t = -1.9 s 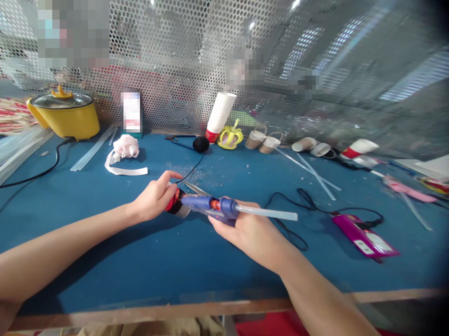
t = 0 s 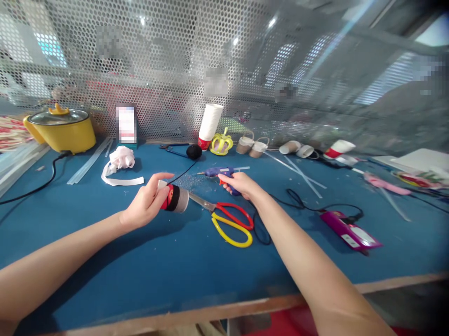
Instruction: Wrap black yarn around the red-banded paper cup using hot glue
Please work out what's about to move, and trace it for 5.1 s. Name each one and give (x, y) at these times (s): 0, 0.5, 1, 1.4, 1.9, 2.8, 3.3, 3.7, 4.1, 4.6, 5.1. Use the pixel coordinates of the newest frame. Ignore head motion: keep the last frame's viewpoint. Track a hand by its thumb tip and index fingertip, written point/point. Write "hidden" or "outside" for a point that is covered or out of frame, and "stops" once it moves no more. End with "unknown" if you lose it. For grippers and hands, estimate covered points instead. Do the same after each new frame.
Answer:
red-banded paper cup: (174, 198) (177, 203) (177, 207) (180, 213) (181, 214) (182, 215) (182, 202) (180, 212) (180, 219) (182, 226) (180, 215)
black yarn strand: (184, 173) (186, 174) (186, 180) (185, 183) (185, 184) (183, 183) (185, 182) (188, 179) (183, 189) (168, 179) (187, 176)
left hand: (167, 188)/(172, 177) (171, 192)/(176, 181) (172, 189)/(177, 179) (175, 195)/(180, 182) (175, 200)/(182, 186) (173, 202)/(181, 189) (174, 199)/(179, 183) (180, 199)/(187, 196) (180, 198)/(178, 206) (182, 204)/(176, 212) (177, 198)/(174, 204)
right hand: (218, 176)/(222, 183) (181, 174)/(181, 191) (186, 172)/(186, 180) (183, 176)/(185, 185) (180, 184)/(183, 192) (174, 191)/(181, 198) (186, 187)/(179, 192) (179, 223)/(178, 198) (183, 200)/(180, 193) (162, 172)/(160, 174) (223, 190)/(222, 189)

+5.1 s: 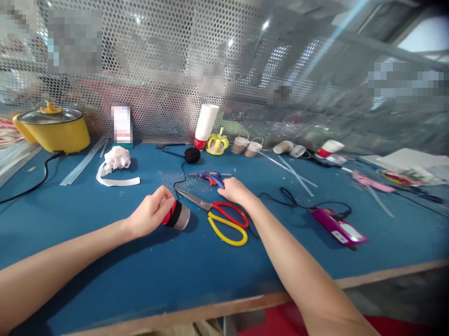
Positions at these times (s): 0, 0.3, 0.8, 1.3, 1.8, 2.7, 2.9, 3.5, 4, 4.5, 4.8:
blue hot glue gun: (213, 178) (215, 165) (213, 189) (203, 204) (202, 206) (204, 200) (205, 201) (206, 199) (206, 199) (202, 207) (201, 210)
left hand: (174, 198)/(170, 204) (172, 195)/(168, 201) (168, 189)/(165, 198) (169, 189)/(166, 199) (168, 189)/(167, 198) (169, 192)/(167, 200) (169, 193)/(167, 200) (170, 195)/(168, 202) (169, 195)/(168, 202) (169, 191)/(167, 200) (169, 191)/(167, 200)
right hand: (219, 189)/(218, 188) (221, 181)/(220, 171) (209, 200)/(214, 209) (199, 216)/(209, 224) (201, 216)/(208, 222) (201, 212)/(208, 222) (201, 214)/(211, 226) (202, 211)/(211, 222) (202, 210)/(211, 222) (201, 217)/(209, 224) (200, 220)/(209, 228)

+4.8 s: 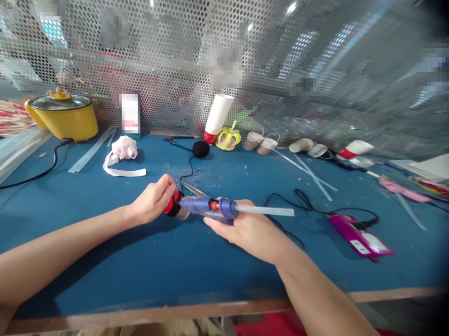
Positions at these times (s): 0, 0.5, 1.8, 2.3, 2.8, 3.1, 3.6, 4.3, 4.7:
red-banded paper cup: (176, 206) (180, 208) (186, 205) (182, 201) (186, 210) stops
blue hot glue gun: (211, 207) (214, 193) (230, 177) stops
black yarn strand: (191, 171) (191, 171) (181, 178) (195, 173) (192, 177) (192, 179) (189, 180) (189, 178) (191, 175)
left hand: (176, 185)/(174, 194) (176, 192)/(174, 197) (177, 200)/(179, 206) (174, 183)/(178, 182) (177, 197)/(182, 194) (176, 196)/(181, 194) (174, 199)/(179, 196) (174, 197)/(179, 193) (174, 198)/(183, 192)
right hand: (207, 218)/(217, 226) (208, 205)/(217, 217) (180, 166)/(168, 187) (193, 162)/(194, 171) (189, 167)/(193, 178) (188, 168)/(191, 179) (180, 176)/(186, 188) (177, 180)/(188, 191) (174, 183)/(187, 192)

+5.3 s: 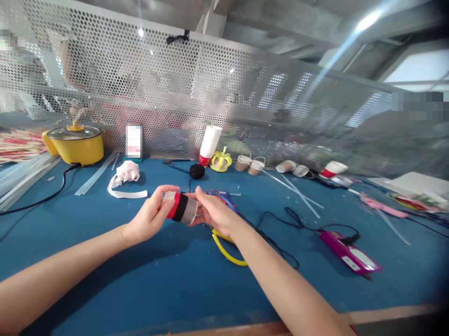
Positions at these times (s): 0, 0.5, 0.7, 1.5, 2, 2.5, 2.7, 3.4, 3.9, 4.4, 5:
red-banded paper cup: (181, 207) (178, 219) (176, 219) (173, 222) (170, 219) stops
blue hot glue gun: (222, 197) (222, 197) (222, 197) (222, 187) (206, 211) (201, 217) (200, 219) (202, 213) (204, 210) (203, 211) (199, 221)
left hand: (174, 200)/(178, 191) (175, 198)/(176, 209) (173, 199)/(170, 208) (168, 203)/(171, 206) (166, 199)/(169, 202) (166, 199)/(170, 201) (166, 199)/(170, 201) (168, 201)/(173, 201) stops
right hand: (192, 187)/(180, 199) (178, 227)/(180, 210) (184, 217)/(186, 207) (224, 200)/(224, 194) (201, 225)/(208, 232) unknown

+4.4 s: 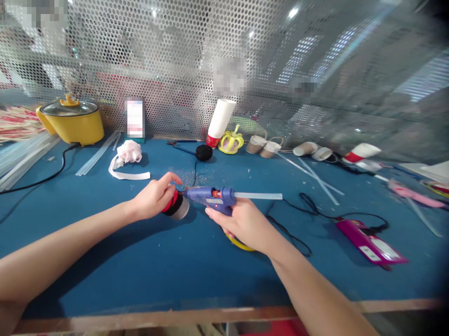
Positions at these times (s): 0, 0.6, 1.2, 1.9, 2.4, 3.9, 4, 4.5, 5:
red-banded paper cup: (175, 204) (174, 205) (176, 205) (174, 204) (177, 205) (181, 195) (183, 199) (183, 203) (187, 209)
blue hot glue gun: (213, 196) (207, 207) (214, 194) (209, 204) (216, 193) hidden (233, 181) stops
left hand: (174, 186)/(180, 185) (171, 183)/(178, 182) (175, 188)/(183, 183) (171, 184)/(178, 181) (175, 188)/(183, 183) (171, 182)/(181, 170) (174, 188)/(185, 175) (176, 182)/(184, 170) (180, 192)/(190, 175)
right hand: (207, 210)/(219, 223) (205, 217)/(209, 225) (207, 207)/(216, 217) (205, 216)/(209, 225) (208, 206)/(215, 216) (205, 171)/(204, 185) (190, 169)/(182, 191) (196, 166)/(197, 174) (195, 168)/(195, 177)

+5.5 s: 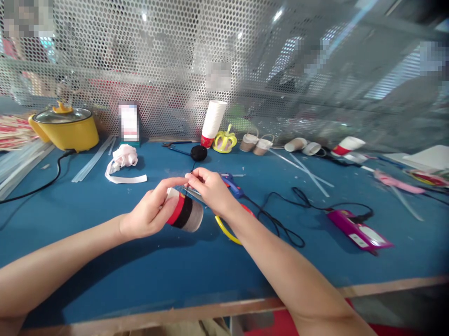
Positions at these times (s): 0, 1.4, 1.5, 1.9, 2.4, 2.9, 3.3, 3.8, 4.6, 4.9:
red-banded paper cup: (185, 212) (186, 212) (184, 201) (179, 202) (178, 208) (178, 211) (177, 210) (176, 209) stops
blue hot glue gun: (229, 181) (229, 181) (229, 181) (229, 181) (229, 181) (223, 179) (227, 176) (209, 200) (202, 211) (203, 210)
right hand: (185, 174)/(187, 184) (178, 181)/(180, 194) (187, 171)/(179, 189) (182, 211)/(182, 186) (182, 214)/(182, 194) (228, 187)/(227, 183) (219, 187)/(219, 188) (206, 213)/(216, 225) (205, 218)/(208, 221) (205, 217)/(211, 224)

